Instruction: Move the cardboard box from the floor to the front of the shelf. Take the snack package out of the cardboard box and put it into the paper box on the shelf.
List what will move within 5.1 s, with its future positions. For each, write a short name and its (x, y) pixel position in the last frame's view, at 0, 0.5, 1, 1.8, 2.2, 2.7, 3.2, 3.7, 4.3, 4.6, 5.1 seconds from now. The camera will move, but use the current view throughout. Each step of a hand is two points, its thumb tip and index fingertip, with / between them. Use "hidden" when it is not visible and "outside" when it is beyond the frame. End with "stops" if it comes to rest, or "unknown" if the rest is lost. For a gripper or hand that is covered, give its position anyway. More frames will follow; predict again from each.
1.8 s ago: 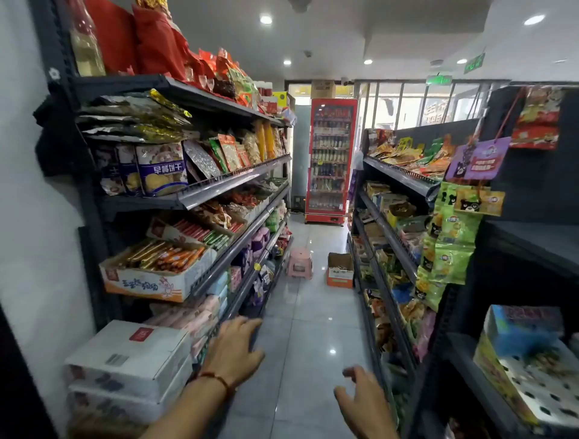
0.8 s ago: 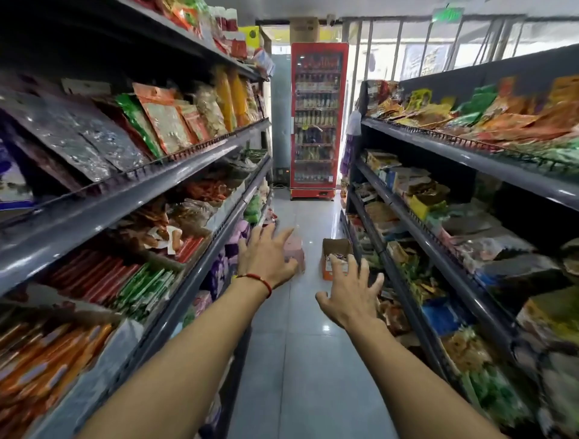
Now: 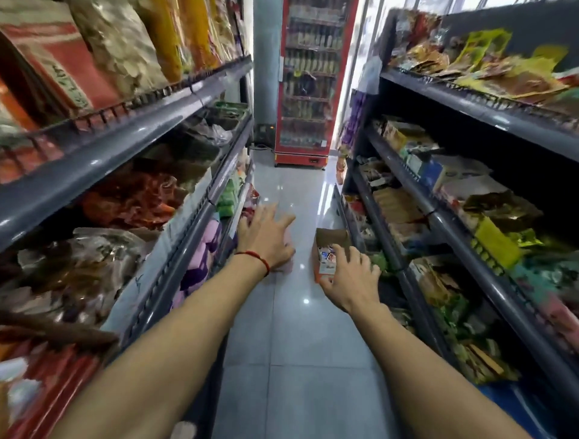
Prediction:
open cardboard box of snacks: (329, 253) (329, 253) (329, 253) (329, 253) (329, 253) (329, 253) (336, 243) (334, 254) (335, 240) stops
left hand: (290, 245)/(292, 214) (313, 180)/(316, 162) (297, 154)/(302, 144) (342, 146)/(349, 143) (359, 162)/(369, 162) (355, 168)/(363, 170) (346, 205)/(351, 207) (336, 231)/(346, 233) (329, 228)/(339, 230) (333, 231)/(341, 232) (335, 234)/(336, 237)
right hand: (324, 277)/(336, 248) (334, 204)/(342, 190) (312, 172)/(320, 161) (346, 168)/(358, 165) (356, 184)/(372, 185) (352, 185)/(363, 188) (345, 224)/(356, 228) (335, 244)/(345, 245) (335, 243)/(342, 246) (333, 251)/(338, 254) (333, 260)/(341, 258)

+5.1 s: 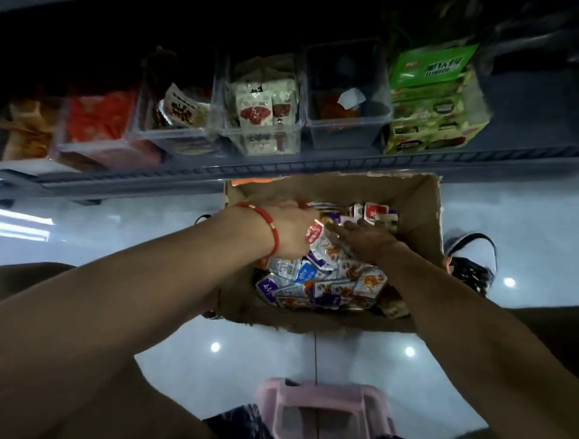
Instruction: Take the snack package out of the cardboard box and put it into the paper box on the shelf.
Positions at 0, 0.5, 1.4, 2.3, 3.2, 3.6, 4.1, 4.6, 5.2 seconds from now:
white and orange snack packet: hidden (355, 229) (356, 219) (354, 21) outside outside outside hidden outside
gold snack packet: hidden hidden (320, 199) outside outside outside outside outside outside
left hand: (304, 244)/(300, 236) (302, 216)/(305, 192) (338, 178)/(329, 195) (337, 10)/outside outside outside outside outside outside
right hand: (343, 249)/(330, 220) (324, 255)/(333, 231) (327, 195)/(332, 199) outside/(367, 67) outside outside unknown

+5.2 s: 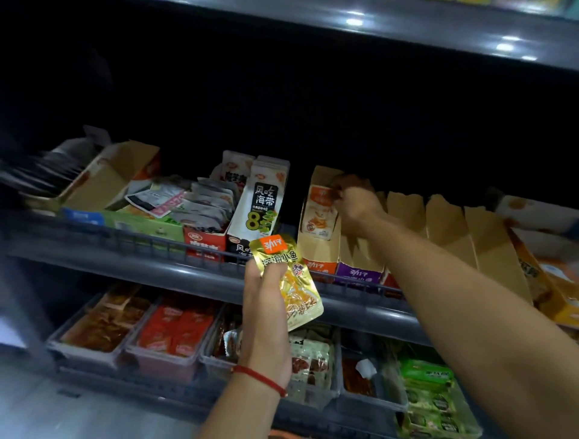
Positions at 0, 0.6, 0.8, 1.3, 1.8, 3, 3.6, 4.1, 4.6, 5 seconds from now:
gold snack packet: (289, 281) (293, 284) (297, 283) (396, 322) (461, 209) (434, 225) hidden hidden hidden hidden
left hand: (288, 263)/(287, 248) (294, 269)/(291, 253) (301, 292)/(292, 250) (406, 344)/(395, 300) (388, 313)/(388, 283) (373, 318)/(379, 293) outside outside outside outside
right hand: (333, 200)/(333, 186) (340, 181)/(336, 170) (331, 188)/(330, 179) (427, 303)/(414, 282) (489, 194)/(484, 182) (453, 210)/(449, 201) outside outside outside outside

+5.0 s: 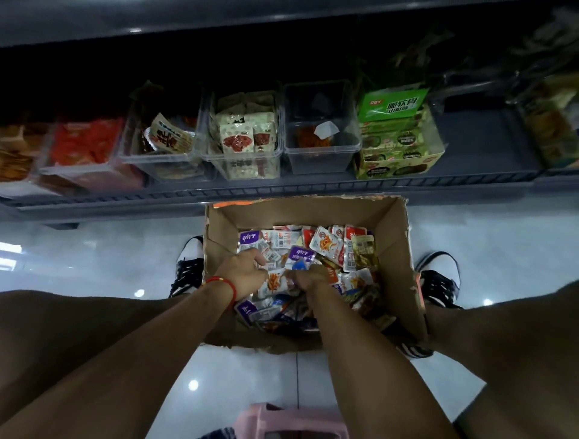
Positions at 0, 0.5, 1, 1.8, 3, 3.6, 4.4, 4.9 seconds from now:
white and blue snack packet: (284, 278) (330, 266) (419, 138) outside outside outside stops
white and purple snack packet: (300, 259) (325, 212) (329, 103) (329, 6) outside outside outside outside
white and purple snack packet: hidden (288, 250) (299, 144) outside outside outside outside outside
left hand: (263, 271)/(267, 263) (322, 218)/(324, 229) (301, 100)/(310, 90) outside outside outside outside outside
right hand: (283, 274)/(301, 274) (332, 248)/(325, 238) (437, 110)/(426, 115) outside outside outside unknown

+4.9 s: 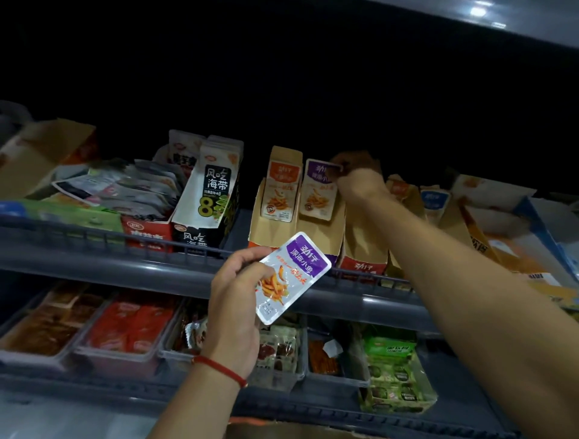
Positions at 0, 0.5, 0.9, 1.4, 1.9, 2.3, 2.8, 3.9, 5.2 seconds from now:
white and purple snack packet: (289, 277) (290, 280) (292, 278) (286, 269) (328, 202) (319, 195) (322, 198) (326, 205) (326, 205)
left hand: (273, 272)/(277, 255) (274, 273)/(276, 256) (277, 271)/(278, 255) (282, 281)/(272, 249) (281, 261)/(262, 238) (274, 270)/(258, 240) (276, 272)/(259, 241) (280, 357)/(284, 349) outside
right hand: (334, 172)/(332, 158) (331, 173)/(328, 168) (337, 165)/(335, 163) (335, 167)/(333, 159) (343, 184)/(339, 172) (329, 181)/(329, 168) (334, 179)/(335, 173) (332, 390)/(316, 369) outside

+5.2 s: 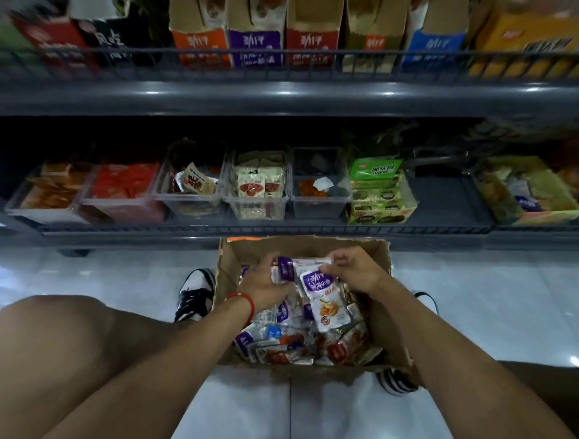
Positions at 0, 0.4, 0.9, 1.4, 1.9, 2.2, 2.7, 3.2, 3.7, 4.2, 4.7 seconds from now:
bunch of white and purple snack packets: (315, 290) (329, 260) (312, 223) (325, 209) (330, 196) (320, 207) (324, 204) (314, 223) (312, 207) (320, 213) (333, 214)
left hand: (295, 285)/(280, 254) (320, 241)/(305, 240) (302, 223)/(293, 214) (281, 212)/(289, 200) (292, 204)/(294, 195) (313, 224)/(298, 207) (301, 203)/(296, 187) (304, 185)/(317, 198) (311, 205)/(312, 188) (330, 231)/(337, 203) (328, 238)/(334, 191)
right hand: (322, 271)/(324, 272) (333, 219)/(334, 223) (322, 239)/(323, 230) (349, 220)/(342, 211) (352, 207)/(349, 199) (327, 217)/(324, 213) (348, 207)/(352, 178) (331, 228)/(344, 222) (334, 222)/(336, 238) (325, 225)/(349, 245) (313, 203)/(344, 153)

